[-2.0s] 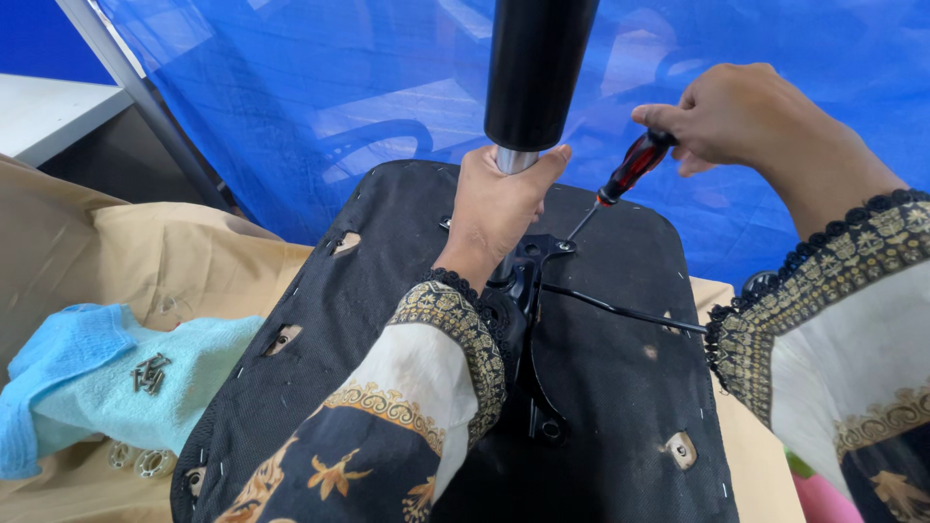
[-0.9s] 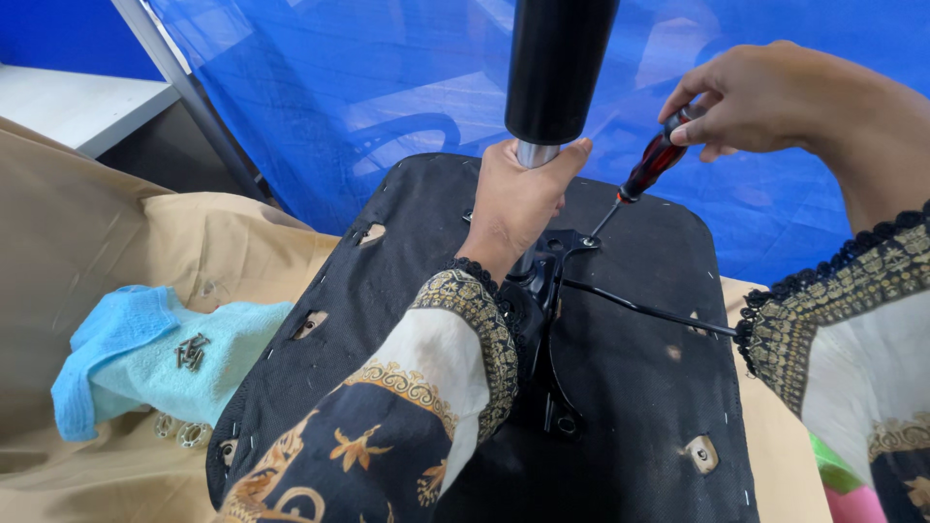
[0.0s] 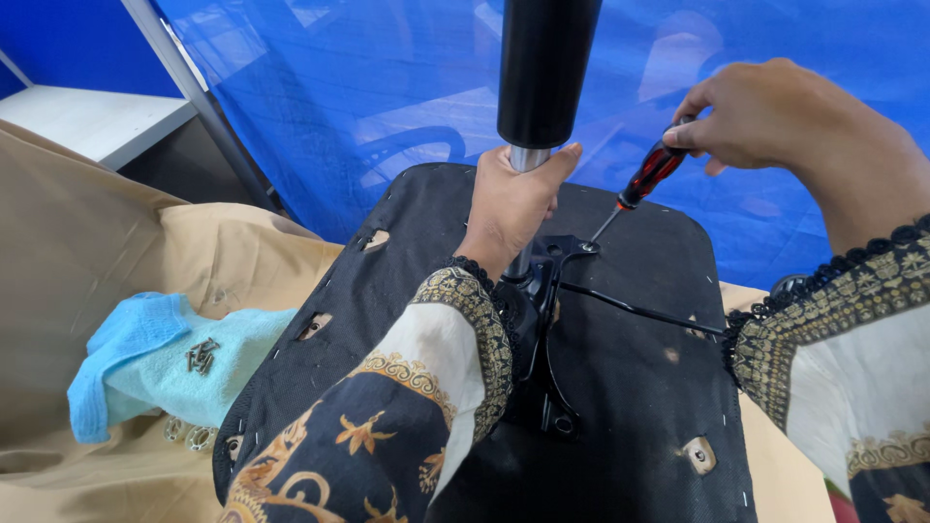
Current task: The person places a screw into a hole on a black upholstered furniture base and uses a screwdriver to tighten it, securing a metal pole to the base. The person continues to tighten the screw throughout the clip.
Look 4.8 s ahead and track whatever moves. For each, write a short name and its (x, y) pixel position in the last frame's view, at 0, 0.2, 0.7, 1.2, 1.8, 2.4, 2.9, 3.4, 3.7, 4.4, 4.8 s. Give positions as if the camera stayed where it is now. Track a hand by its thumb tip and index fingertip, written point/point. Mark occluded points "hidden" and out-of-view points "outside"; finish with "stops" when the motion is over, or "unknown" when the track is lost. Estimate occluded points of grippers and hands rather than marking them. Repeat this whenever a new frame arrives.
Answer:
red and black screwdriver: (642, 182) (641, 182) (640, 177) (653, 180) (659, 191) (650, 185) (650, 191) (654, 185) (652, 186) stops
right hand: (673, 139)/(688, 132) (662, 117)/(700, 152) (678, 140)/(671, 118) (687, 143)/(680, 118) (690, 144)/(707, 140) (693, 146)/(688, 135) (671, 129)/(719, 166) (703, 142)/(696, 125) (695, 139)/(694, 130) (675, 142)/(714, 154) (694, 151)/(689, 126)

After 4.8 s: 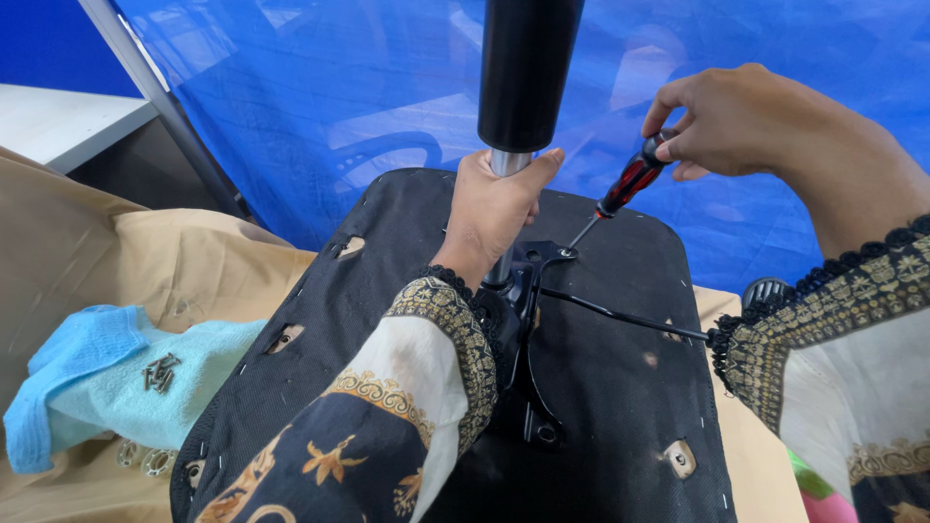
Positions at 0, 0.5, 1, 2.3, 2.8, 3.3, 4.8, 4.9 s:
right hand: (667, 159)/(662, 135) (651, 152)/(665, 144) (663, 146)/(708, 173) (637, 113)/(638, 120) (644, 144)/(634, 133) (632, 138)/(628, 133) (663, 144)/(657, 129) (663, 140)/(665, 128)

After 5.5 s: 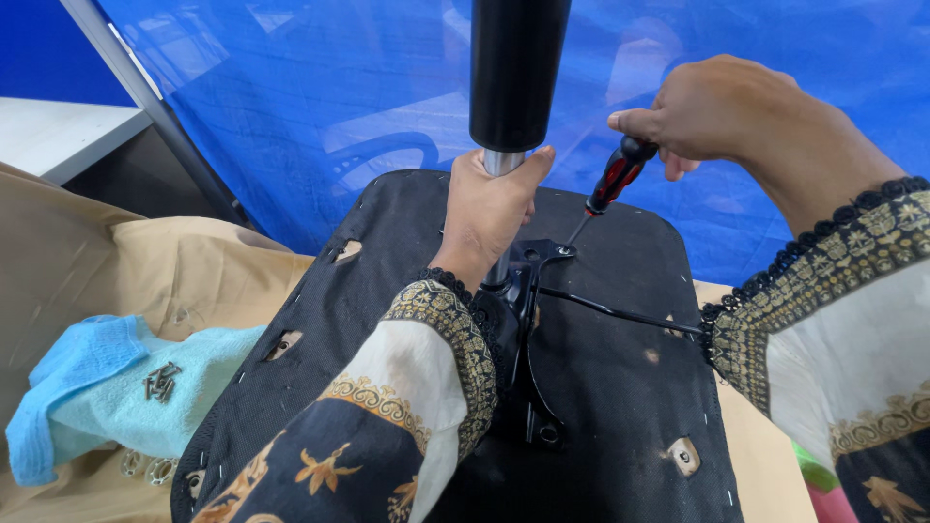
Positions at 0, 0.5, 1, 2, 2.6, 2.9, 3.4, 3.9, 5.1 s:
red and black screwdriver: (609, 185) (607, 182) (611, 179) (621, 181) (599, 183) (588, 179) (589, 178) (610, 181) (581, 185)
right hand: (619, 122)/(675, 162) (625, 93)/(646, 110) (638, 121)/(636, 126) (661, 132)/(657, 108) (602, 128)/(652, 138) (589, 121)/(638, 126) (612, 118)/(603, 101) (625, 126)/(662, 141) (580, 131)/(632, 148)

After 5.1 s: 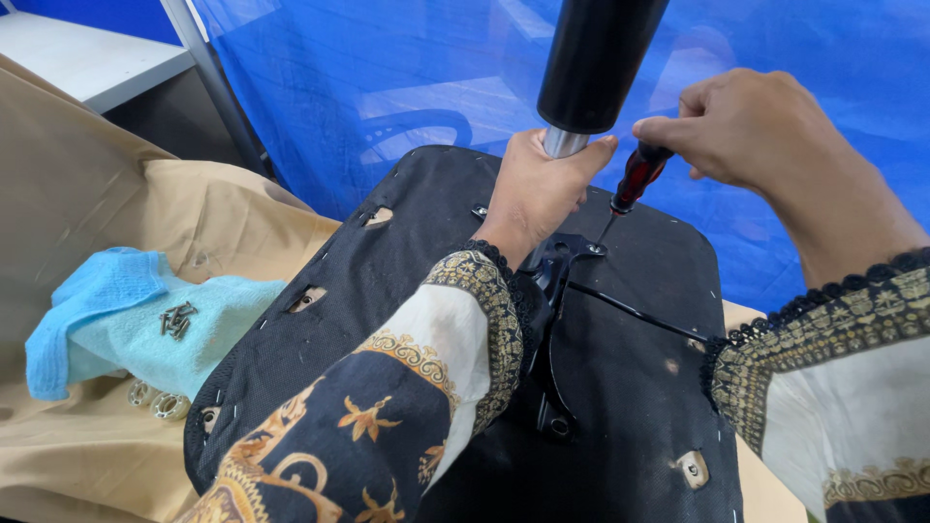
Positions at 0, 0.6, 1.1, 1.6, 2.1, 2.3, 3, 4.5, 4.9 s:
red and black screwdriver: (632, 185) (633, 177) (635, 181) (647, 179) (644, 183) (643, 179) (658, 182) (643, 178) (642, 181)
right hand: (642, 128)/(691, 153) (668, 116)/(641, 98) (656, 123)/(681, 128) (694, 127)/(673, 104) (685, 132)/(707, 126) (662, 125)/(702, 134) (696, 130)/(728, 136) (662, 129)/(694, 133) (661, 130)/(693, 134)

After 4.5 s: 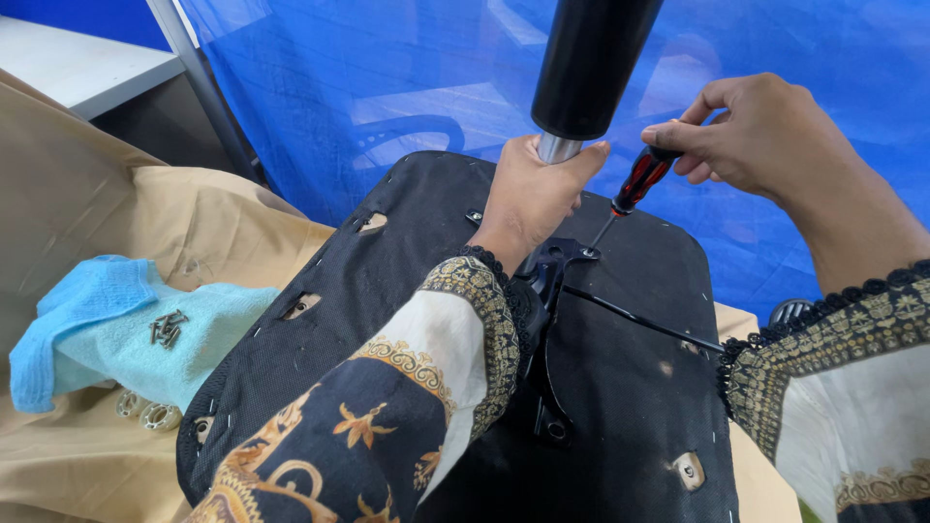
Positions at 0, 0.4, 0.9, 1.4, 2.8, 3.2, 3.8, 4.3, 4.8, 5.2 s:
right hand: (653, 137)/(683, 141) (653, 138)/(683, 142) (650, 139)/(683, 140) (657, 135)/(696, 143) (641, 133)/(680, 146) (641, 133)/(686, 151) (636, 132)/(685, 155) (647, 136)/(680, 134) (701, 164)/(692, 130) (690, 153)/(684, 138)

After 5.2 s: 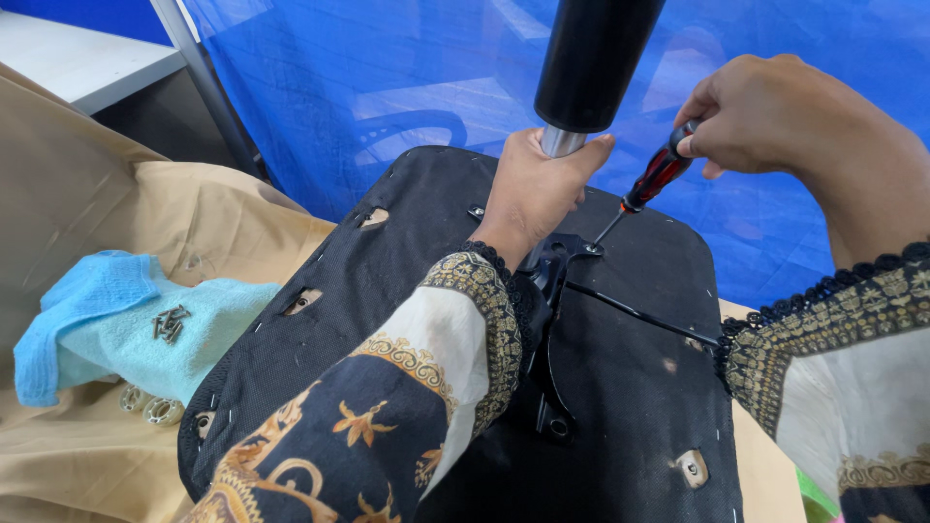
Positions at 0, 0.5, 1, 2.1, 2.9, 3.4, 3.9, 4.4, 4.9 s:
red and black screwdriver: (650, 180) (648, 184) (657, 189) (646, 178) (637, 184) (647, 197) (645, 197) (628, 186) (642, 188)
right hand: (696, 146)/(689, 130) (686, 146)/(691, 128) (683, 126)/(727, 179) (656, 136)/(671, 133) (652, 168)/(656, 140) (649, 178)/(702, 177) (641, 182)/(688, 168) (635, 180)/(638, 144) (645, 179)/(671, 152)

